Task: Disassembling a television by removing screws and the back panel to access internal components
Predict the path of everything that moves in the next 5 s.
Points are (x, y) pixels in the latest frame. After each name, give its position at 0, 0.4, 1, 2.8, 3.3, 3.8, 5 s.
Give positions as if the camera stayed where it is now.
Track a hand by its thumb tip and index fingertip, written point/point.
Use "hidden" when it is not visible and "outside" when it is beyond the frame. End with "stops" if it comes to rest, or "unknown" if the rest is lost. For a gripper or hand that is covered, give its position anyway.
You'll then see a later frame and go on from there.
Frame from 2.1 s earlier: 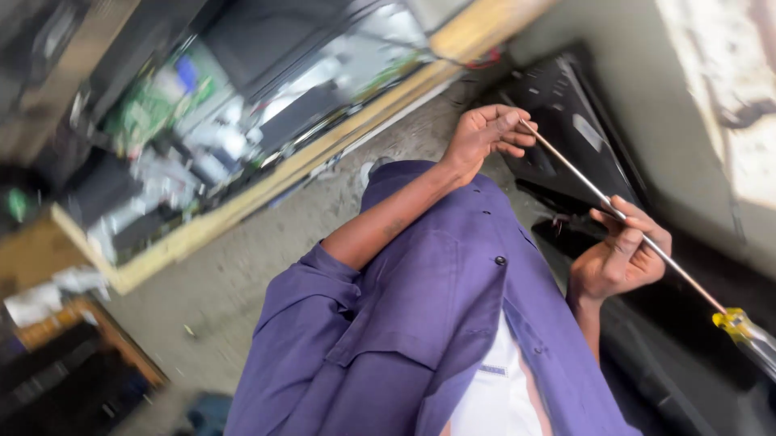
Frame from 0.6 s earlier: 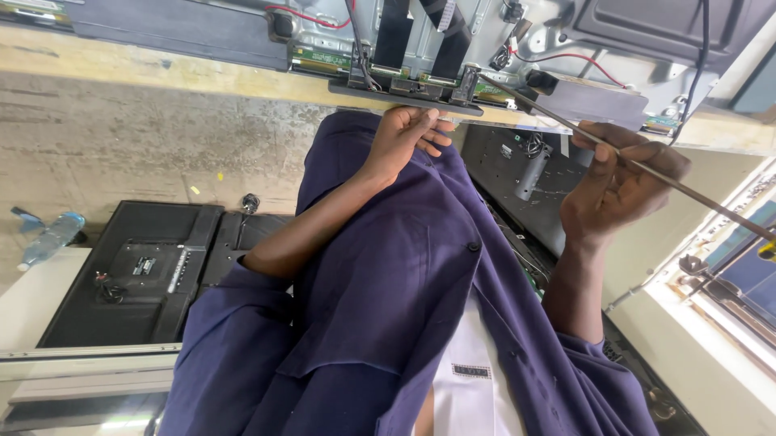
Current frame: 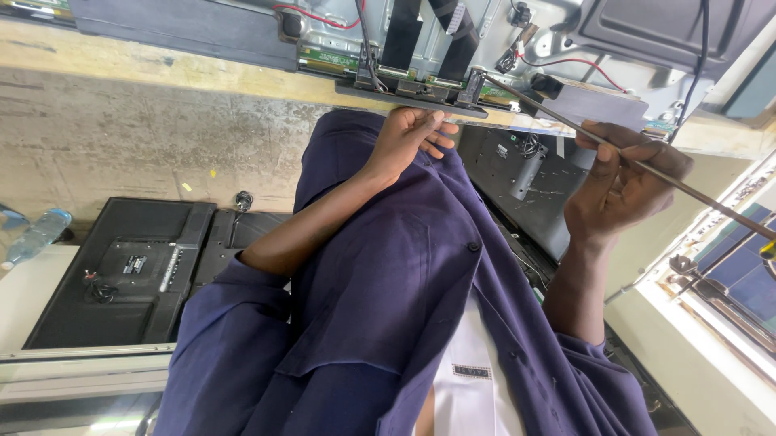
long screwdriver with yellow and black handle: (657, 174) (655, 172) (667, 192) (670, 188) (664, 167) (677, 189) (695, 193)
left hand: (442, 114)/(452, 119) (443, 114)/(453, 119) (443, 115)/(452, 120) (478, 114)/(494, 108) (443, 108)/(456, 118) (447, 113)/(457, 128) (451, 135)/(465, 140)
right hand: (615, 147)/(631, 155) (612, 144)/(627, 152) (566, 120)/(575, 123) outside/(768, 186) outside/(768, 222) outside/(732, 199) (612, 151)/(656, 99)

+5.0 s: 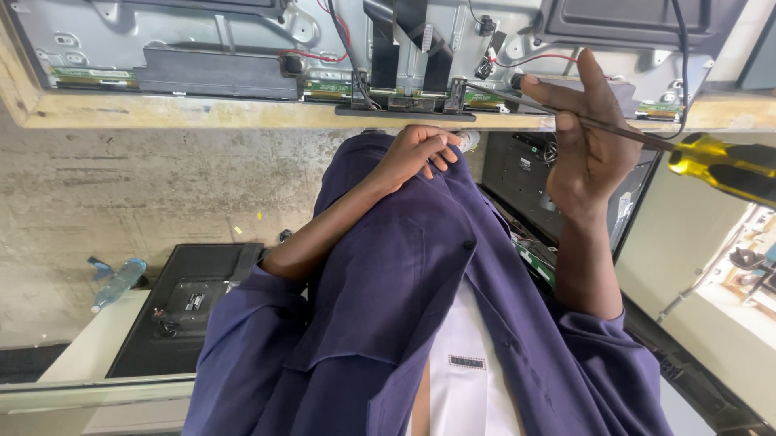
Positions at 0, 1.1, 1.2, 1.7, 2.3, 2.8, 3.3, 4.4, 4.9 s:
long screwdriver with yellow and black handle: (649, 140) (664, 148) (663, 149) (643, 123) (669, 112) (709, 211) (696, 262) (730, 242) (726, 239)
left hand: (446, 140)/(462, 145) (446, 142)/(465, 142) (445, 142)/(464, 142) (444, 141)/(464, 141) (448, 133)/(458, 136) (454, 75)/(453, 86) (434, 63)/(424, 58) (428, 64)/(428, 67) (427, 63)/(424, 59)
right hand: (565, 116)/(590, 62) (584, 122)/(600, 81) (582, 119)/(597, 83) (548, 110)/(556, 78) (578, 101)/(581, 82) (637, 176)/(653, 158) (655, 234)/(671, 226) (706, 245)/(713, 235) (699, 246)/(708, 234)

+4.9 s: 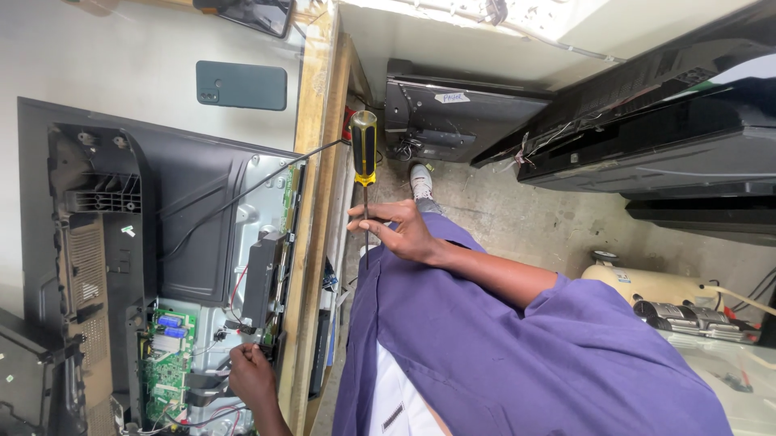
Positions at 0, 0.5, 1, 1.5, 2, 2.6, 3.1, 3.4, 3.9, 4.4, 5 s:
long screwdriver with yellow and black handle: (365, 184) (367, 185) (392, 164) (556, 114) (646, 127) (654, 123) (648, 119) (651, 115) (664, 116) (670, 118) (662, 102)
left hand: (254, 347)/(251, 350) (254, 346)/(252, 351) (255, 348)/(254, 353) (239, 331)/(242, 336) (419, 54)/(418, 64) (441, 6)/(437, 5) (496, 46)/(487, 57) (527, 41)/(524, 44) (527, 31)/(524, 29) (524, 18)/(535, 24) (517, 20)/(526, 29)
right hand: (360, 223)/(350, 214) (360, 220)/(352, 213) (375, 200)/(368, 200) (495, 128)/(495, 124) (604, 100)/(609, 100) (627, 91)/(629, 92) (623, 88)/(624, 87) (626, 87)/(628, 85) (637, 85)/(639, 85) (642, 87)/(644, 86) (630, 69)/(632, 67)

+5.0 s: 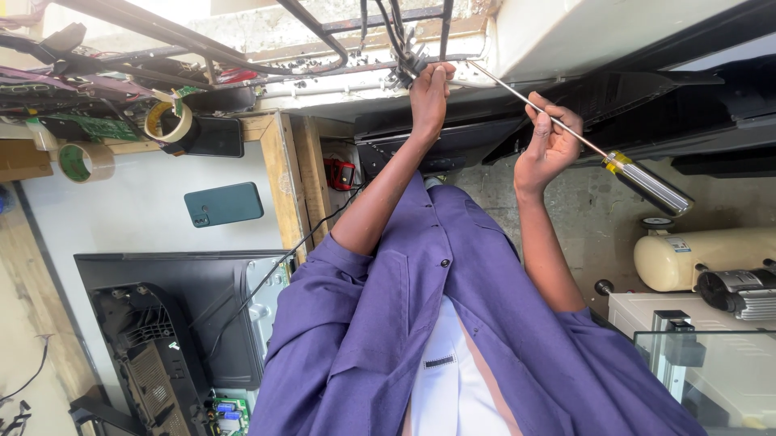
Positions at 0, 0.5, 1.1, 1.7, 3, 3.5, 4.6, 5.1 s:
long screwdriver with yellow and black handle: (588, 143) (596, 146) (603, 150) (539, 168) outside outside outside outside
left hand: (439, 69)/(453, 72) (454, 61)/(442, 86) (447, 61)/(443, 77) (375, 180)/(375, 173) outside/(311, 418) (316, 426)/(323, 409) (315, 432)/(329, 423) outside
right hand: (546, 115)/(547, 112) (552, 119)/(555, 115) (560, 122)/(564, 120) (493, 167)/(499, 162) outside outside outside outside

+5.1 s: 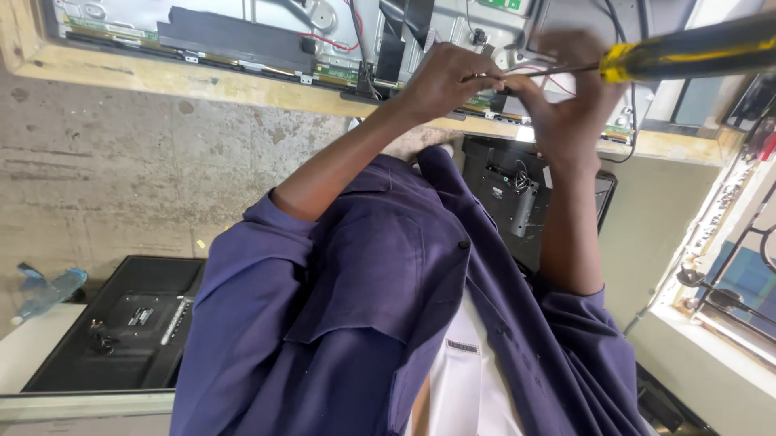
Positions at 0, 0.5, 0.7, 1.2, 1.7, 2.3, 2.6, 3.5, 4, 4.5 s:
long screwdriver with yellow and black handle: (612, 65) (658, 82) (654, 77) (632, 94) (605, 81) (587, 109) (565, 105) (578, 32) (548, 74) (536, 70)
left hand: (507, 83)/(505, 82) (447, 78)/(457, 86) (392, 125)/(398, 131) (374, 165)/(384, 166) (362, 104)/(361, 77) (359, 88)/(364, 67) (356, 93)/(362, 67) (338, 106)/(355, 89) (333, 103)/(353, 81) (343, 111)/(350, 84)
right hand: (515, 77)/(548, 58) (684, 68)/(771, 10) outside/(677, 76) (763, 87)/(698, 50) (748, 95)/(664, 63) (717, 162)/(667, 128) (705, 152)/(641, 97) (512, 51)/(506, 54) (507, 74)/(527, 81) (481, 76)/(503, 80)

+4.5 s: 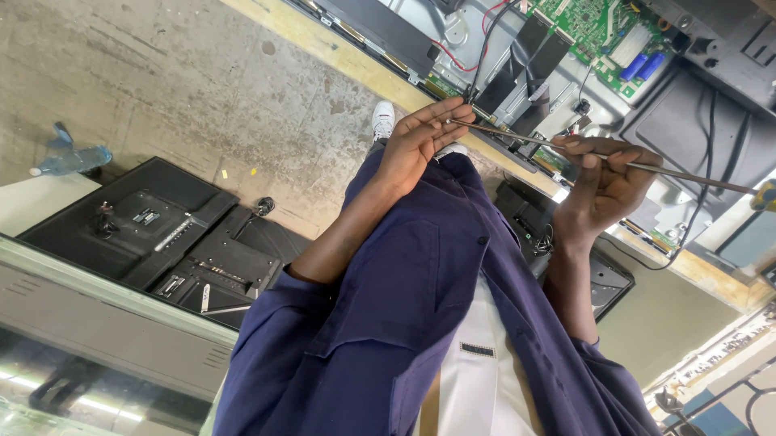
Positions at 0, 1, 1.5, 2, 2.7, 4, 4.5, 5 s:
long screwdriver with yellow and black handle: (649, 168) (639, 155) (653, 137) (636, 94) (632, 78) (623, 84) (617, 75) (619, 69)
small silver screw: (449, 120) (434, 124) (470, 88) (452, 77) (449, 79) hidden hidden hidden
left hand: (443, 122)/(459, 101) (447, 134)/(448, 93) (465, 118)/(470, 92) (469, 117)/(469, 87) (471, 117)/(475, 80) (489, 100)/(488, 75) (492, 85)/(511, 83) (501, 83)/(517, 80)
right hand: (595, 152)/(613, 163) (593, 146)/(617, 152) (600, 117)/(618, 128) (555, 80)/(569, 87) (539, 74)/(553, 81) (500, 61)/(536, 108) (507, 79)/(511, 78) (638, 162)/outside

